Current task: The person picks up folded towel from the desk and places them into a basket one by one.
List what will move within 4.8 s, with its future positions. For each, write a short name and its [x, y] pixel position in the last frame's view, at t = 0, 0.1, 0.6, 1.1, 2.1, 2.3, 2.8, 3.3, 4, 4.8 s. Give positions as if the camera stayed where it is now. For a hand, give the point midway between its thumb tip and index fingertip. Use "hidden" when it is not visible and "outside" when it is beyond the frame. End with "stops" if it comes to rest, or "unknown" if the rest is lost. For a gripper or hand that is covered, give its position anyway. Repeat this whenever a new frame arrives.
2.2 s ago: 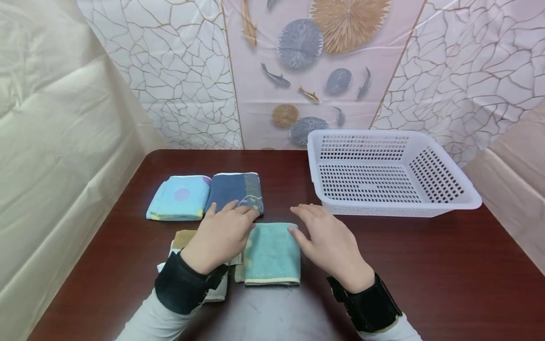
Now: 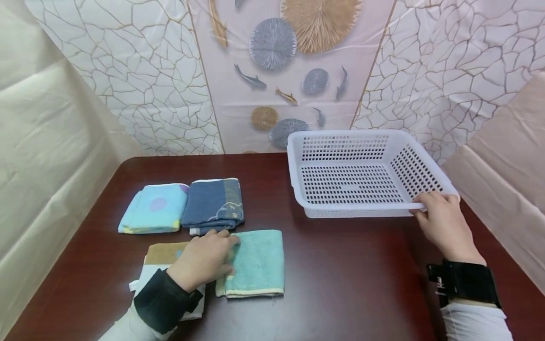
mint green folded towel: [253, 263] [252, 264] [257, 261] [269, 262] [302, 268] [302, 267] [324, 269] [341, 271] [350, 271] [348, 270]
left hand: [243, 257] [243, 259] [245, 258] [256, 261] [288, 265] [288, 264] [307, 267] [322, 268] [334, 262] [324, 249]
right hand: [416, 207] [418, 207] [417, 207] [416, 208] [418, 208] [417, 208] [418, 207] [416, 207] [414, 205] [441, 216]

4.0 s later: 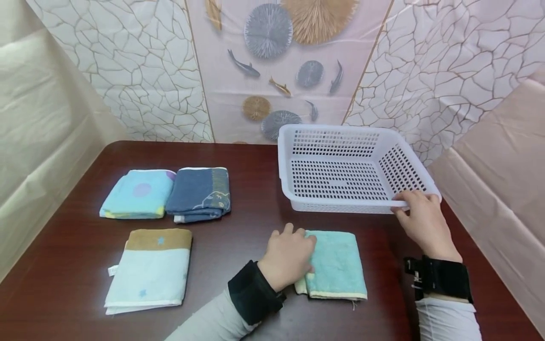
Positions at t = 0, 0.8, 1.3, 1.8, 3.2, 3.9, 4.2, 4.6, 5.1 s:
mint green folded towel: [332, 265] [330, 265] [330, 265] [330, 265] [334, 259] [334, 260] [329, 256] [342, 242] [358, 205]
left hand: [317, 256] [308, 243] [297, 234] [288, 240] [322, 250] [326, 249] [325, 245] [332, 230] [347, 197]
right hand: [398, 204] [422, 216] [378, 236] [372, 245] [354, 239] [344, 243] [342, 239] [354, 226] [373, 195]

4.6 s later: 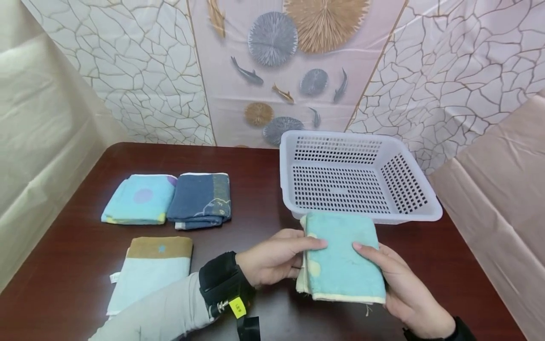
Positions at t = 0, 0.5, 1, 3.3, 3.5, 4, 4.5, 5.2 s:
mint green folded towel: [341, 258] [359, 222] [381, 176] [354, 160] [352, 165] [349, 175] [345, 180] [345, 180]
left hand: [332, 245] [349, 211] [369, 167] unknown
right hand: [354, 239] [375, 210] [395, 166] [368, 156] [365, 161] [367, 163] [373, 163] [386, 164]

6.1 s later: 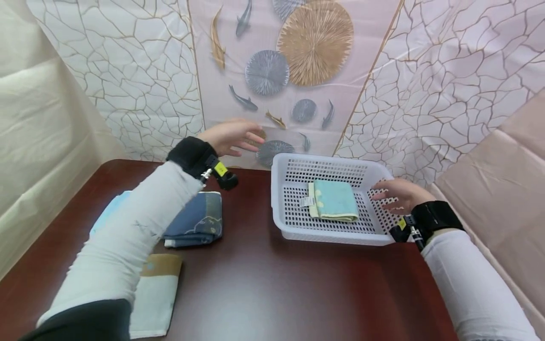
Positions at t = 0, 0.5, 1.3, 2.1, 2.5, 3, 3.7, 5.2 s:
white folded towel with brown band: [153, 295] [153, 295] [153, 295] [153, 295] [153, 295] [153, 295] [139, 286] [169, 287]
left hand: [266, 129] [215, 140] [154, 153] [116, 189] [103, 221] [111, 241] [138, 255] [169, 263]
right hand: [379, 185] [383, 192] [385, 207] [384, 219] [382, 220] [383, 216] [385, 219] [385, 222]

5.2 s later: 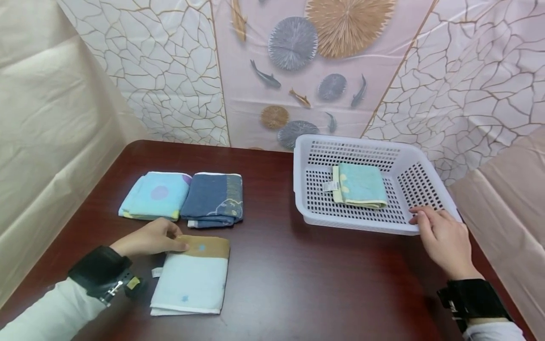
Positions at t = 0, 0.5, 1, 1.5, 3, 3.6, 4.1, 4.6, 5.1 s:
white folded towel with brown band: [192, 274] [209, 273] [230, 275] [248, 275] [296, 277] [308, 280] stops
left hand: [192, 247] [205, 247] [222, 247] [238, 246] [282, 247] [292, 251] [292, 250] [270, 249] [261, 257]
right hand: [420, 213] [420, 213] [420, 213] [420, 213] [420, 213] [420, 213] [423, 203] [463, 207] [468, 228]

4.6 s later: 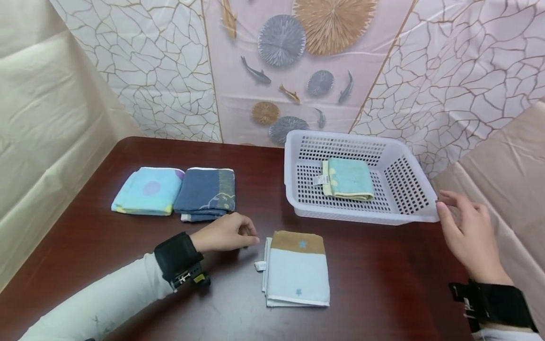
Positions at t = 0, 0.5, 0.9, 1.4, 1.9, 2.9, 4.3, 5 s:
left hand: [262, 240] [253, 248] [254, 252] [257, 250] [259, 245] [262, 242] [285, 252] [291, 248]
right hand: [442, 197] [446, 216] [424, 228] [394, 233] [369, 237] [345, 244] [318, 248] [321, 239]

